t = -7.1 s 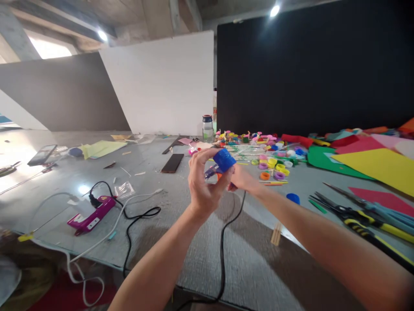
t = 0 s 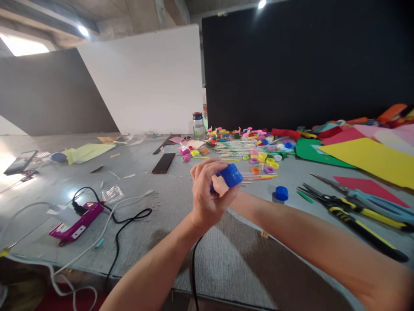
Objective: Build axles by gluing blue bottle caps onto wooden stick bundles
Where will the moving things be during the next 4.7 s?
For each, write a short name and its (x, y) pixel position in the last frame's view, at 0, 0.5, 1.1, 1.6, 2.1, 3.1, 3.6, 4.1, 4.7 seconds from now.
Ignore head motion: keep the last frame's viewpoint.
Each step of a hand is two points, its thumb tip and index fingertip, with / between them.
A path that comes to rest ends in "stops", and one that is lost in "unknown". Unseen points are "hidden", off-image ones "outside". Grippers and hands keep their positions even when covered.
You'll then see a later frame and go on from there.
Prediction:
blue bottle cap wheel: (232, 176) (239, 180) (253, 192) (258, 197) (262, 199) (265, 209) (265, 211) stops
wooden stick bundle: (265, 234) (265, 234) (269, 221) (267, 216) (283, 197) (298, 199) (296, 202) (290, 203) (288, 204)
left hand: (237, 182)/(228, 167) (244, 186)/(239, 172) (257, 199)/(257, 185) (261, 204)/(262, 188) (266, 207)/(267, 192) (265, 214)/(272, 200) (267, 215)/(271, 203) (267, 216)/(270, 204) (270, 218)/(271, 206)

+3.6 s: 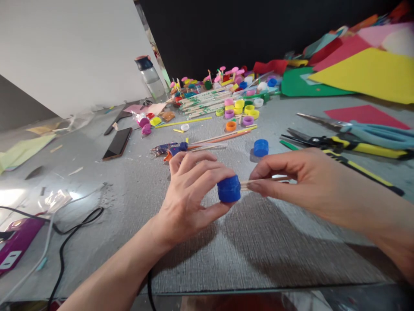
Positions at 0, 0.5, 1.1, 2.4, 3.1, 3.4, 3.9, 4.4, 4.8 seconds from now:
blue bottle cap wheel: (228, 189) (228, 188) (231, 189) (230, 188) (228, 188) (222, 189) (221, 190) stops
wooden stick bundle: (262, 182) (252, 184) (249, 186) (250, 186) (245, 186) (246, 190) stops
left hand: (232, 192)/(234, 177) (233, 193)/(234, 178) (237, 195)/(236, 180) (235, 195)/(236, 181) (233, 193)/(234, 180) (227, 198)/(227, 185) (227, 204)/(224, 185) (233, 205)/(233, 185) (232, 203)/(232, 182)
right hand: (244, 186)/(256, 198) (241, 190)/(256, 197) (240, 192)/(255, 200) (237, 191)/(256, 199) (238, 187)/(253, 198) (239, 183)/(247, 188) (247, 191)/(250, 191) (250, 191)/(253, 193) (261, 159)/(257, 165)

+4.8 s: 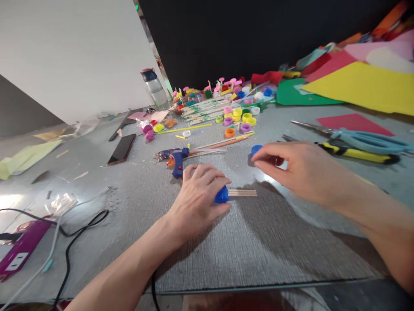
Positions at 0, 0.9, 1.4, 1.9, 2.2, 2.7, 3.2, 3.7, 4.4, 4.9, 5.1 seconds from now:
blue bottle cap wheel: (221, 195) (217, 195) (215, 194) (216, 193) (217, 194) (217, 194) (216, 195) (217, 194) (208, 187) stops
wooden stick bundle: (243, 193) (238, 193) (237, 194) (236, 194) (236, 194) (236, 193) (235, 194) (235, 193) (230, 189) stops
left hand: (231, 205)/(232, 185) (228, 202)/(229, 190) (217, 207)/(217, 185) (217, 204)/(217, 190) (218, 203)/(218, 191) (219, 203)/(217, 193) (217, 209)/(216, 191) (219, 205)/(217, 193) (208, 177)/(204, 165) (166, 149)/(167, 162) (169, 150)/(163, 145)
right hand: (257, 163)/(254, 169) (246, 191)/(248, 196) (249, 172)/(250, 174) (236, 195)/(239, 197) (238, 194)/(238, 197) (236, 194)/(239, 198) (236, 195)/(239, 195) (235, 193)/(241, 196) (262, 142)/(259, 148) (265, 138)/(266, 147) (267, 137)/(267, 143)

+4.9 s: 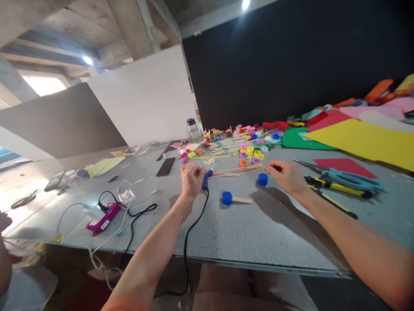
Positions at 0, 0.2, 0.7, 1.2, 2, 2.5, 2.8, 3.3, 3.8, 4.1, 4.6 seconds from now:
pink and yellow craft toy: hidden hidden hidden hidden hidden hidden hidden (243, 130) (242, 131) (243, 129) (220, 139)
left hand: (203, 167)/(202, 175) (204, 168)/(201, 165) (187, 189)/(183, 182) (215, 201)/(215, 186) (224, 192)/(222, 183) (203, 178)/(205, 179) (201, 178)/(203, 179) (204, 178)/(207, 178) (207, 181)/(210, 180) (208, 181)/(210, 181) (209, 184)/(210, 185)
right hand: (264, 166)/(267, 173) (265, 166)/(268, 170) (266, 162)/(270, 165) (244, 198)/(246, 194) (243, 190)/(244, 191) (255, 151)/(259, 151) (252, 135)/(255, 132) (244, 130)/(245, 126) (243, 132)/(244, 128) (243, 127)/(244, 123) (219, 136)/(221, 134)

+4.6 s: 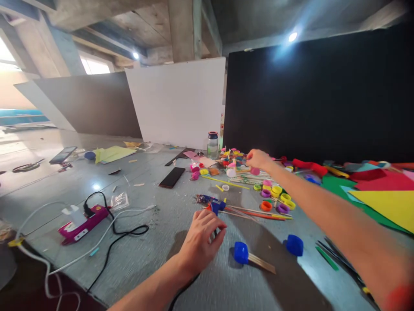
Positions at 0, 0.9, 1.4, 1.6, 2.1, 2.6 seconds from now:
pink and yellow craft toy: (245, 166) (207, 184) stops
left hand: (224, 229)/(226, 232) (222, 230)/(224, 231) (206, 207)/(204, 203) (205, 206)/(201, 199) (200, 203)/(197, 197) (197, 206)/(194, 194)
right hand: (244, 161)/(247, 158) (237, 181)/(239, 177) (314, 265)/(304, 249) (318, 266)/(308, 254) (229, 192)/(228, 187) (212, 183)/(212, 177)

